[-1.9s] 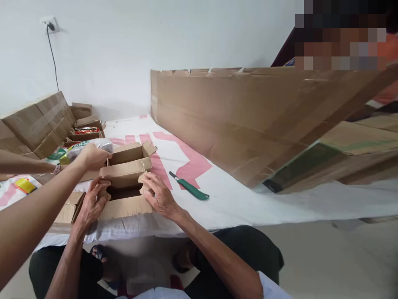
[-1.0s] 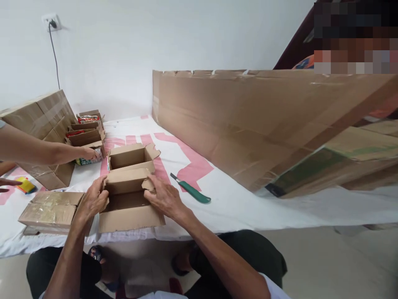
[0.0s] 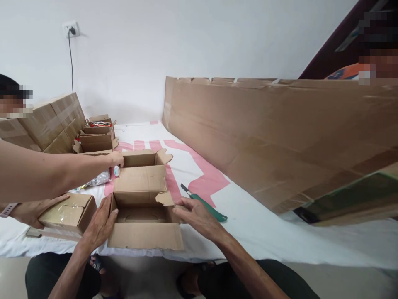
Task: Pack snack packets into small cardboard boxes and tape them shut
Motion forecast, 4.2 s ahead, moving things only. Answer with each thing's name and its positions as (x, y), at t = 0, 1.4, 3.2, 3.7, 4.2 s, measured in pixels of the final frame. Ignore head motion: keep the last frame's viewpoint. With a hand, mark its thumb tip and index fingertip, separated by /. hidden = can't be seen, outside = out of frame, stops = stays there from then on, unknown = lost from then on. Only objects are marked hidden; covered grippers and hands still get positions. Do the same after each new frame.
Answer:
open empty cardboard box: (143, 212) (151, 216) (145, 196) (138, 184) (102, 171)
small taped cardboard box: (70, 216) (70, 216) (70, 216) (88, 197) (83, 197)
left hand: (113, 210)/(113, 194) (129, 230)/(117, 230) (114, 205)/(115, 199) (92, 206)/(85, 193) (93, 216)/(90, 201)
right hand: (174, 209)/(177, 214) (171, 203)/(164, 193) (159, 216)/(162, 184) (157, 204)/(161, 176) (119, 182)/(121, 159)

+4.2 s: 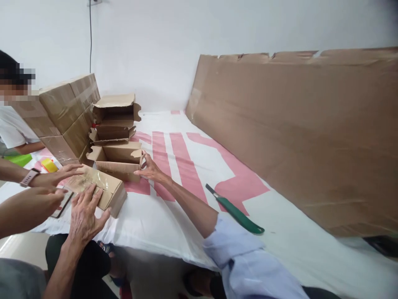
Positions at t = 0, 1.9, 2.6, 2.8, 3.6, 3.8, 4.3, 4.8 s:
open empty cardboard box: (118, 161) (103, 157) stops
small taped cardboard box: (99, 190) (103, 195) (134, 204) (135, 203) (141, 200) (143, 201) (145, 202) (148, 204)
green utility knife: (236, 212) (227, 205) (196, 197) (171, 194) (190, 190) (170, 195) (159, 201) (163, 184)
left hand: (107, 206)/(104, 190) (80, 186)/(80, 186) (104, 207)/(104, 195) (106, 204)/(107, 192) (110, 195)/(112, 196) (113, 198)/(113, 198) (114, 199)/(113, 200) (82, 187)/(80, 188)
right hand: (133, 173)/(138, 149) (232, 213)/(235, 214) (202, 204)/(196, 208) (179, 202)/(171, 202) (197, 193)/(191, 202) (182, 197)/(180, 206) (170, 200)/(168, 206) (167, 188)/(166, 185)

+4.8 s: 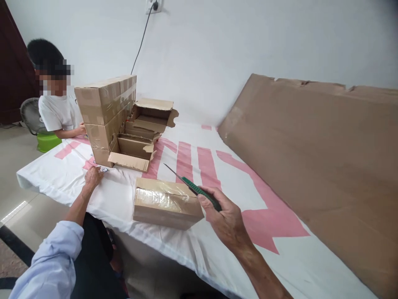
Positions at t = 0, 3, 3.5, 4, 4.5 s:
small taped cardboard box: (167, 204) (167, 204) (163, 199) stops
green utility knife: (195, 189) (179, 196) (195, 187) (194, 191) (186, 194)
left hand: (105, 171)/(103, 172) (91, 160)/(91, 158) (134, 186)/(138, 185) (136, 189)/(134, 186) (142, 189)/(142, 185)
right hand: (198, 194)/(195, 191) (179, 199)/(182, 196) (201, 194)/(196, 192) (200, 196)/(194, 196) (193, 197)/(183, 196)

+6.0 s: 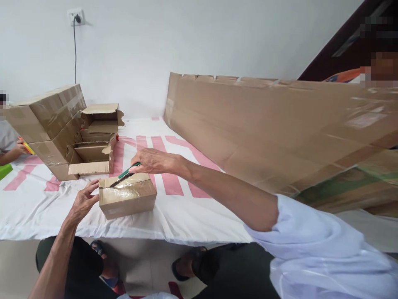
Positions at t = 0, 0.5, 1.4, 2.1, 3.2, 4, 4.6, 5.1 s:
small taped cardboard box: (127, 196) (127, 195) (128, 193) (119, 188) (135, 196) (137, 205) (136, 202) (134, 199)
green utility knife: (126, 174) (164, 167) (187, 182) (210, 202) stops
green and white drink carton: hidden hidden (137, 197) (137, 197) (137, 197) (137, 197) (131, 203) (130, 186)
left hand: (104, 194)/(106, 184) (104, 193)/(106, 185) (108, 205)/(105, 174) (108, 192)/(101, 170) (118, 205)/(109, 181) (125, 226)/(112, 182) (126, 216)/(114, 178) (129, 201)/(131, 178)
right hand: (130, 171)/(140, 175) (168, 166)/(174, 172) (190, 190)/(187, 184) (141, 184)/(140, 175) (160, 185)/(156, 167) (159, 199)/(152, 191) (147, 203)/(145, 201) (135, 183)/(136, 177)

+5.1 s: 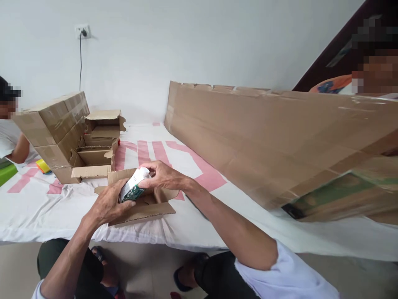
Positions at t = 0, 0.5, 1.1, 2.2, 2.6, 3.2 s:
green and white drink carton: (134, 186) (123, 157) (126, 120) (119, 147) (119, 130) (121, 126)
left hand: (131, 203)/(134, 181) (128, 166)/(132, 163) (129, 138)/(132, 128) (121, 159)/(119, 149) (120, 144)/(117, 132) (122, 144)/(118, 129)
right hand: (138, 185)/(139, 179) (128, 166)/(121, 159) (122, 141)/(125, 121) (122, 148)/(118, 152) (122, 132)/(115, 134) (126, 127)/(117, 129)

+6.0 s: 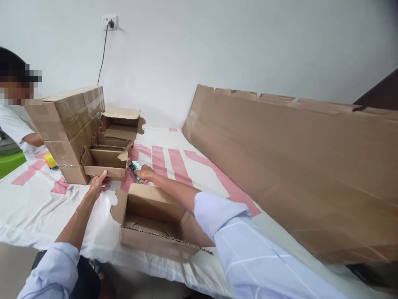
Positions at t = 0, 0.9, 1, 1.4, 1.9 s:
green and white drink carton: (136, 171) (113, 186) (110, 184) (111, 185) (110, 182)
right hand: (131, 169)/(132, 170) (120, 190)/(118, 184) (117, 190)/(117, 184) (120, 186)/(122, 188) (156, 186)/(152, 183)

